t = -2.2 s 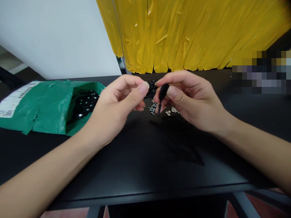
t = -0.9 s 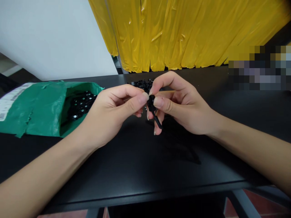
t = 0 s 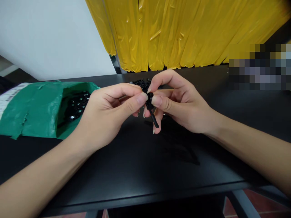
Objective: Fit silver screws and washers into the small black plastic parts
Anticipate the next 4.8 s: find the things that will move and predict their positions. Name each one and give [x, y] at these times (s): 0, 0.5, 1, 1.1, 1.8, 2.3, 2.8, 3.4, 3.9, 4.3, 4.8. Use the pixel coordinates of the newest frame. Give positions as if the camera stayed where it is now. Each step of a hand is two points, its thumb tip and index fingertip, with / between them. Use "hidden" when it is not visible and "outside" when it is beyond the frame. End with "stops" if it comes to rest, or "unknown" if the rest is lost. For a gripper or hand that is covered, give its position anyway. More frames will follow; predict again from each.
left hand: [144, 99]/[146, 106] [147, 97]/[148, 97] [143, 95]/[146, 106] [141, 95]/[145, 105] [148, 104]/[148, 101] [148, 99]/[145, 108] [148, 108]/[147, 104] [146, 95]/[147, 108] [149, 105]/[148, 102] [144, 95]/[147, 105] [148, 104]/[150, 107]
right hand: [153, 102]/[152, 91] [152, 105]/[151, 94] [149, 103]/[146, 93] [149, 103]/[147, 93] [152, 107]/[151, 95] [151, 108]/[150, 95] [152, 112]/[154, 100] [152, 106]/[148, 93] [153, 109]/[156, 101] [153, 106]/[152, 95] [153, 110]/[156, 102]

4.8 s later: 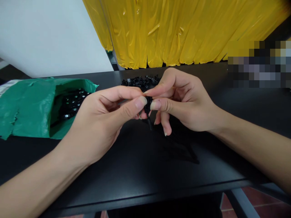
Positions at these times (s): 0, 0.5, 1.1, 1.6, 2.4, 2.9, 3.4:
black plastic part with stem: [148, 110] [147, 105] [148, 109] [148, 103] [148, 107] [146, 102] [146, 106]
left hand: [146, 101]/[148, 105] [142, 91]/[146, 103] [148, 100]/[151, 106] [142, 89]/[146, 97] [147, 96]/[149, 102] [141, 88]/[146, 99] [145, 93]/[147, 106]
right hand: [151, 108]/[155, 99] [152, 104]/[152, 92] [150, 105]/[158, 100] [151, 99]/[153, 90] [149, 103]/[158, 97] [151, 100]/[152, 89] [150, 108]/[154, 94]

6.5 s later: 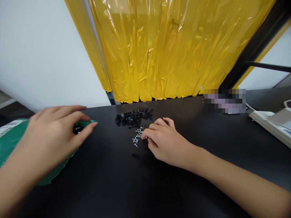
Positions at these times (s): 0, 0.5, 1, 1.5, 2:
left hand: [99, 127]/[93, 124] [126, 141]/[129, 135] [123, 123]/[127, 122] [130, 129]/[129, 131] [135, 136]/[135, 136]
right hand: [152, 139]/[145, 142] [153, 132]/[143, 133] [154, 127]/[148, 126] [151, 130]/[147, 129] [144, 133]/[138, 129]

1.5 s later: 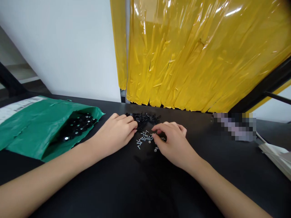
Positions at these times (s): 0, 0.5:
left hand: [136, 129]/[134, 131] [142, 137]/[141, 137]
right hand: [156, 135]/[152, 133] [151, 136]/[146, 131]

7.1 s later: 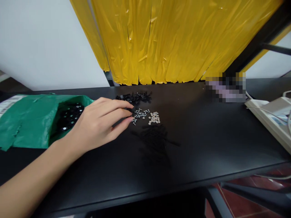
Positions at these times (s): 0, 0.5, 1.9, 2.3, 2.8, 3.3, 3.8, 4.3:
left hand: [129, 120]/[132, 117] [128, 116]/[130, 114] [129, 119]/[127, 121] [130, 120]/[132, 120] [130, 118]/[132, 117] [132, 120]/[134, 118] [132, 120]/[135, 120] [135, 124]/[139, 121]

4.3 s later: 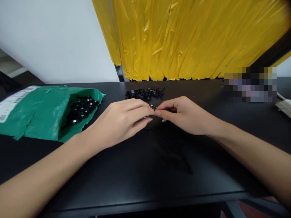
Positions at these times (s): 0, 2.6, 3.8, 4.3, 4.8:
left hand: [149, 120]/[154, 117] [152, 109]/[152, 106] [154, 111]/[152, 108] [154, 111]/[153, 109] [153, 109]/[150, 105]

